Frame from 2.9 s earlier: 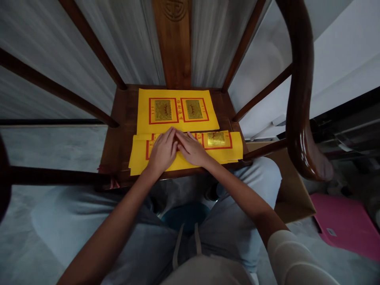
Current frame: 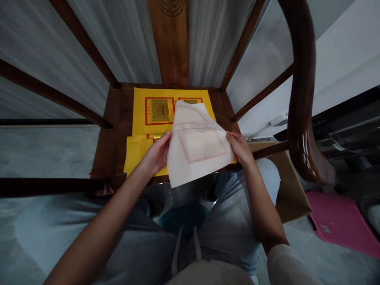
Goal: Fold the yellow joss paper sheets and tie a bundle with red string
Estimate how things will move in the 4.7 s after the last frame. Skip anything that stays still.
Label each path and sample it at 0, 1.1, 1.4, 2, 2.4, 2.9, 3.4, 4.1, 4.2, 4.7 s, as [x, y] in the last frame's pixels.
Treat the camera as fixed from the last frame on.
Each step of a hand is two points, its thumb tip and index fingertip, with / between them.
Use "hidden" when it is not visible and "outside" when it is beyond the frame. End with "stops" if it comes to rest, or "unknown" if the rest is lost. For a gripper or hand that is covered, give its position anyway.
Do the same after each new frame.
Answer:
yellow joss paper sheet: [197, 141] [192, 141] [192, 138] [193, 133] [196, 140] [197, 142] [195, 144] [185, 150] [187, 150] [197, 162]
right hand: [225, 134]/[225, 139] [218, 156]/[224, 138] [228, 157]/[226, 149] [203, 172]/[201, 148] [222, 159]/[220, 151] [224, 161]/[225, 153] [219, 165]/[222, 149] [190, 211]/[182, 173] [196, 180]/[197, 148] [186, 132]/[190, 123]

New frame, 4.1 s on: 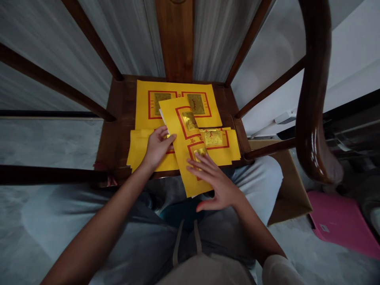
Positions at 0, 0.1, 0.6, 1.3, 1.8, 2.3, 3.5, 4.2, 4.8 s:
yellow joss paper sheet: [188, 144] [190, 145] [200, 157] [203, 160] stops
left hand: [180, 134]/[174, 127] [180, 136]/[172, 124] [187, 138]/[179, 125] [173, 127]/[169, 121] [172, 126]/[169, 123] [172, 127]/[168, 126] [170, 129]/[168, 128] [183, 142]/[189, 132] [184, 141]/[188, 130]
right hand: [192, 205]/[185, 167] [199, 174]/[201, 142] [190, 126]/[193, 118] [188, 133]/[190, 124] [188, 134]/[190, 124] [186, 135]/[190, 114] [182, 142]/[181, 125] [186, 143]/[188, 125] [209, 156]/[208, 147]

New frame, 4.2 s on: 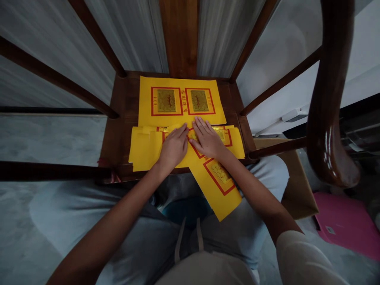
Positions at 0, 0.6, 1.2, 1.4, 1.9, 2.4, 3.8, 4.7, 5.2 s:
yellow joss paper sheet: [207, 164] [205, 161] [198, 154] [195, 154] [188, 151] [188, 145] [188, 145] [180, 145] [178, 145]
left hand: [186, 139]/[192, 129] [186, 139]/[190, 128] [191, 138]/[195, 133] [184, 139]/[183, 141] [175, 135]/[176, 137] [176, 132]/[177, 134] [176, 130]/[178, 129] [224, 125]/[222, 129] [224, 122]/[224, 126]
right hand: [189, 141]/[190, 122] [212, 155]/[211, 145] [202, 139]/[195, 143] [198, 138]/[193, 140] unknown

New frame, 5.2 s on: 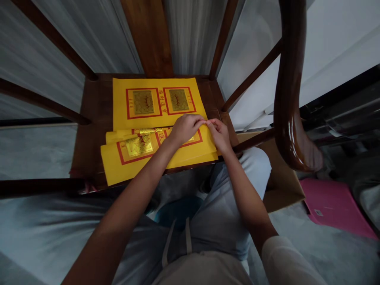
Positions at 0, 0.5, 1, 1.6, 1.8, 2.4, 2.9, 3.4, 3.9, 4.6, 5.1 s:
stack of folded yellow joss paper: [156, 133] [156, 133] [156, 133] [156, 133] [156, 133] [162, 151] [160, 150] [149, 129] [149, 125] [157, 130] [157, 132]
yellow joss paper sheet: [158, 148] [158, 152] [171, 150] [170, 147] [172, 147] [174, 148] hidden hidden hidden hidden hidden
left hand: [204, 121]/[205, 125] [199, 124]/[198, 127] [196, 124]/[195, 121] [160, 136]/[162, 134] [163, 136]/[166, 130] [172, 142]/[169, 128] [167, 139]/[162, 130] [152, 132]/[150, 121] [155, 129]/[161, 118] [159, 136]/[158, 125] [146, 141]/[141, 134]
right hand: [206, 120]/[206, 127] [205, 120]/[205, 123] [212, 120]/[212, 124] [210, 130]/[207, 122] [190, 134]/[185, 125] [183, 140]/[185, 129] [186, 136]/[185, 133] [187, 128]/[184, 122] [183, 126]/[185, 124] [183, 133]/[183, 126] [190, 133]/[201, 133]

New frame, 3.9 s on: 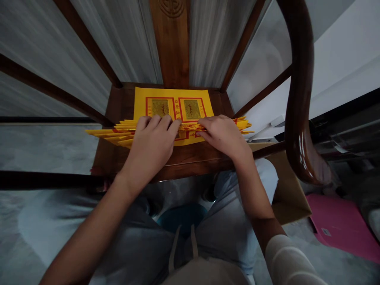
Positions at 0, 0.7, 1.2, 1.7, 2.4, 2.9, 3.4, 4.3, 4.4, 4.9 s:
stack of folded yellow joss paper: [181, 131] [181, 136] [179, 137] [180, 153] [180, 154] [137, 155] stops
yellow joss paper sheet: [175, 107] [175, 107] [175, 107] [175, 107] [175, 107] [175, 107] [167, 101] [189, 139] [189, 140] [190, 143]
left hand: [176, 134]/[180, 125] [176, 141]/[175, 131] [163, 144]/[159, 138] [172, 144]/[163, 145] [168, 145]/[179, 136] [176, 147]/[187, 138] [187, 149]/[192, 143] [165, 124]/[170, 123] [159, 121]/[168, 123] [170, 137]/[156, 121]
right hand: [199, 133]/[200, 131] [197, 139]/[198, 133] [203, 140]/[214, 140] [200, 148]/[207, 145] [195, 134]/[197, 134] [193, 130]/[192, 127] [206, 113]/[203, 115] [216, 138]/[219, 139] [215, 140]/[220, 139] [212, 139]/[218, 143]

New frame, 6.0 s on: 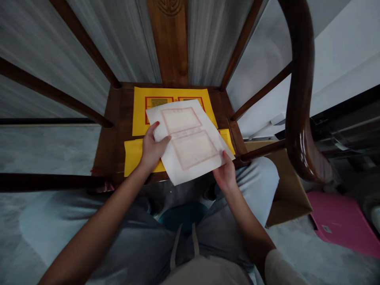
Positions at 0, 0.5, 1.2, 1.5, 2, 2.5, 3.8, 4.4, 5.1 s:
yellow joss paper sheet: [188, 137] [192, 136] [185, 141] [179, 144] [187, 150] [200, 161] [201, 163] [199, 164] [199, 168]
left hand: [171, 136]/[159, 122] [169, 139]/[161, 124] [166, 130]/[168, 126] [164, 125]/[171, 127] [183, 140]/[170, 123] [172, 129]/[164, 121] [172, 129]/[168, 128] stops
right hand: [222, 150]/[219, 143] [222, 153]/[220, 145] [202, 175]/[193, 158] [189, 186]/[172, 177] [197, 125]/[203, 116] [192, 138]/[191, 130] [192, 139]/[190, 131] [191, 140]/[193, 121] [185, 144]/[183, 129]

